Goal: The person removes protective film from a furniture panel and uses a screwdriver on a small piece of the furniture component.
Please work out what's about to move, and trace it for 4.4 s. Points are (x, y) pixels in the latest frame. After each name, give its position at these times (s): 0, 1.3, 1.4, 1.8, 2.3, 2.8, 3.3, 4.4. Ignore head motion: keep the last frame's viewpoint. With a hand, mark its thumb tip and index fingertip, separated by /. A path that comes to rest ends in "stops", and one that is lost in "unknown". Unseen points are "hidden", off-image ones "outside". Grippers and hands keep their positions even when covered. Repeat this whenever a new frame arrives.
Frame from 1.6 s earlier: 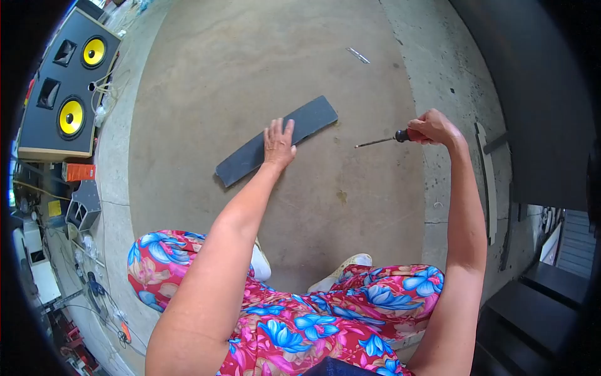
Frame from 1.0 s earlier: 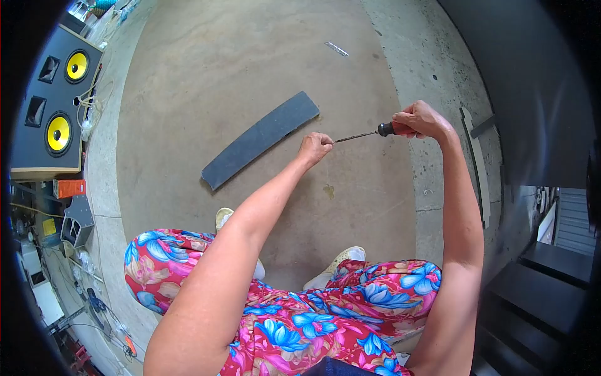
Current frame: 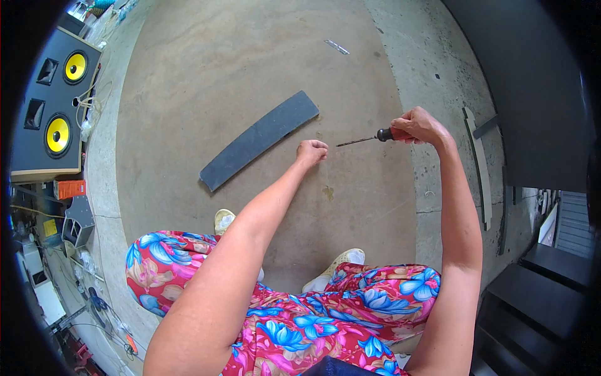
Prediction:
red-handled screwdriver: (378, 136) (385, 151) (377, 157) (366, 169) (371, 159) stops
left hand: (327, 151)/(328, 149) (312, 158)/(314, 148) (318, 167)/(322, 157) (331, 187)/(341, 168) (308, 139)/(316, 125) (210, 118)/(214, 104) (271, 113)/(280, 98) (208, 159)/(204, 148)
right hand: (396, 122)/(402, 134) (396, 164)/(398, 159) (387, 171)/(390, 165) (372, 188)/(381, 179) (378, 178)/(385, 169) (382, 193)/(397, 175) (354, 193)/(364, 170) (452, 150)/(464, 148)

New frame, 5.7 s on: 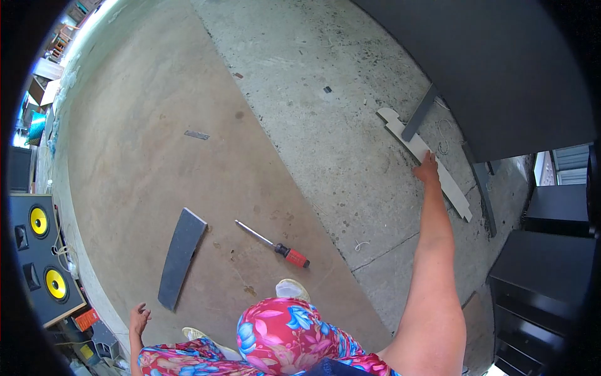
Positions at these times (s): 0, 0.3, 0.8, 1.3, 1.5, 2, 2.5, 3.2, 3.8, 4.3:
off-white notched strip: (430, 161) (428, 160) (416, 167) stops
thin metal knife blade: (196, 135) (196, 135) (196, 135) (196, 135) (196, 135) (196, 135) (196, 135) (190, 151) (209, 178) (217, 184)
left hand: (148, 311)/(143, 303) (148, 312)/(143, 305) (149, 304)/(145, 296) (150, 305)/(147, 297) (150, 302)/(146, 294) (150, 307)/(146, 299) (151, 321)/(149, 313) (172, 340)/(168, 332) (172, 321)/(167, 312) (176, 316)/(171, 307)
right hand: (413, 169)/(429, 149) (416, 166)/(429, 144) (403, 172)/(418, 151) (381, 144)/(404, 133) (382, 144)/(405, 133) (382, 165)/(399, 141) (301, 154)/(306, 133) (197, 170)/(196, 151) (216, 187)/(213, 174) (225, 191)/(227, 187)

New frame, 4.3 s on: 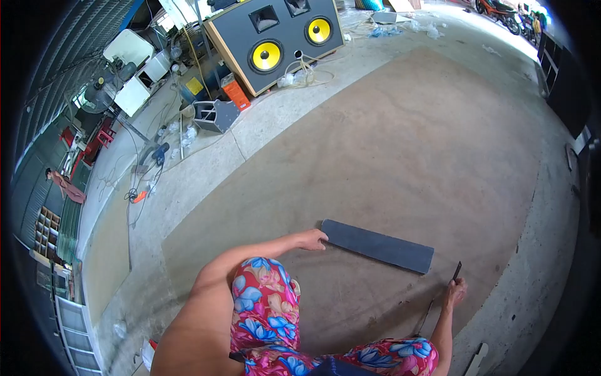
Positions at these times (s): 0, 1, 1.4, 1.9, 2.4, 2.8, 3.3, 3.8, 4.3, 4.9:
dark gray furniture panel: (378, 246) (385, 251) (385, 244) (367, 230) (348, 208) (346, 208) (342, 208) (350, 205) (348, 202) (350, 199)
thin metal knife blade: (456, 273) (457, 279) (458, 269) (394, 211) (380, 207) (383, 204) (378, 202) (404, 217) (404, 206) (339, 182)
left hand: (323, 251)/(326, 240) (335, 248)/(340, 223) (335, 245)/(333, 243) (323, 226)/(327, 223) (306, 200)/(309, 192) (313, 202)/(313, 196) (307, 200)/(309, 196) (305, 192)/(311, 184) (305, 189)/(310, 182) (321, 187)/(316, 185)
right hand: (454, 282)/(457, 282) (454, 289)/(455, 285) (461, 278)/(459, 276) (397, 223)/(397, 210) (379, 218)/(380, 205) (381, 212)/(384, 199) (372, 211)/(374, 198) (401, 221)/(403, 212) (405, 218)/(407, 208) (342, 197)/(344, 183)

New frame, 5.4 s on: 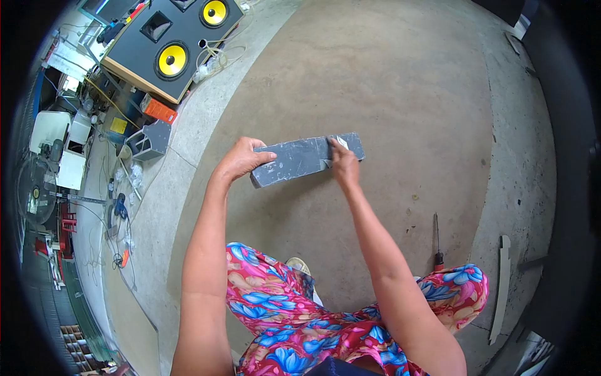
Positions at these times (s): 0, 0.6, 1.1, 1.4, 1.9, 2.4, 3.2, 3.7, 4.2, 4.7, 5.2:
dark gray furniture panel: (306, 158) (307, 161) (310, 135) (309, 129) (302, 130) (298, 143) (301, 161) (303, 162) (301, 162) (304, 183) (315, 206)
thin metal knife blade: (332, 141) (351, 135) (356, 121) (312, 126) (349, 140) (374, 142) (375, 152) (376, 155) (378, 155) (377, 156) (333, 178)
left hand: (272, 157)/(268, 159) (276, 161)/(275, 156) (274, 115)/(283, 120) (264, 108)/(271, 113) (261, 107)/(268, 112) (261, 123)/(262, 129) (238, 168)/(254, 155) (237, 161)/(253, 151) (236, 167)/(250, 156) (242, 211)/(249, 202) (269, 213)/(274, 208)
right hand: (333, 148)/(331, 139) (356, 140)/(353, 132) (358, 133)/(357, 120) (316, 144)/(318, 126) (354, 147)/(354, 139) (376, 148)/(375, 141) (376, 154)/(376, 148) (376, 157)/(377, 152) (378, 157)/(379, 151) (377, 158)/(378, 152) (337, 182)/(339, 175)

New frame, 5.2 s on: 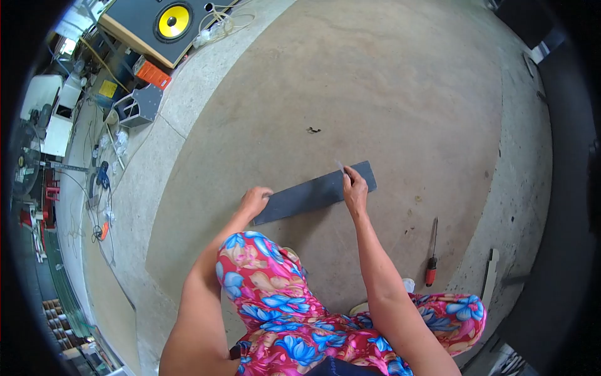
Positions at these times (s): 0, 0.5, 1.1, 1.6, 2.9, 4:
thin metal knife blade: (342, 169) (361, 176) (343, 176) (331, 175) (334, 180) (358, 176)
small dark film scrap: (313, 130) (304, 129) (285, 169) (261, 204) hidden hidden
left hand: (266, 199)/(271, 193) (316, 134)/(318, 130) (284, 173)/(281, 173) (259, 210)/(257, 204) (110, 163)/(125, 162) (270, 225)/(260, 200)
right hand: (346, 175)/(348, 167) (367, 186)/(369, 178) (346, 182)/(346, 174) (328, 178)/(328, 170) (335, 186)/(335, 180) (359, 179)/(359, 173)

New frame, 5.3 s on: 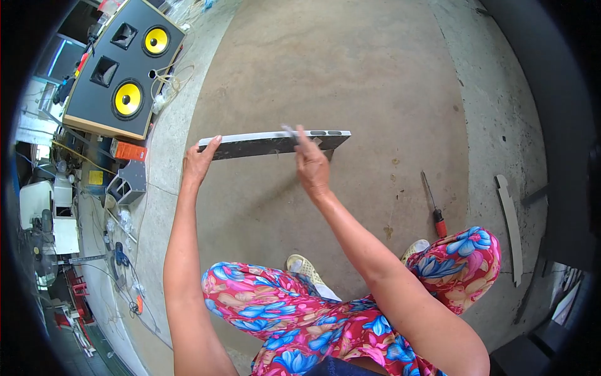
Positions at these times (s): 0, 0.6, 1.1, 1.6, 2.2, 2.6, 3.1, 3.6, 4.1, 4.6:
dark gray furniture panel: (274, 144) (277, 143) (276, 142) (280, 146) (277, 162) (279, 170) (275, 173) (275, 170) (268, 148) (266, 148)
thin metal knife blade: (292, 133) (311, 135) (297, 150) (281, 137) (349, 157) (363, 166) (345, 149) (344, 146) (296, 129) (295, 144)
left hand: (219, 138)/(213, 146) (218, 138)/(211, 144) (223, 137)/(205, 110) (233, 136)/(227, 117) (220, 162)/(216, 143) (215, 172)/(219, 159) (206, 177)/(212, 165) (206, 172)/(213, 159) (209, 155)/(217, 140) (206, 153)/(215, 140)
right hand: (297, 146)/(297, 129) (320, 148)/(317, 138) (305, 162)/(301, 151) (296, 149)/(293, 137) (348, 159)/(347, 152) (368, 167)/(365, 162) (354, 155)/(350, 152) (350, 149)/(347, 144) (299, 137)/(296, 125) (299, 151)/(296, 143)

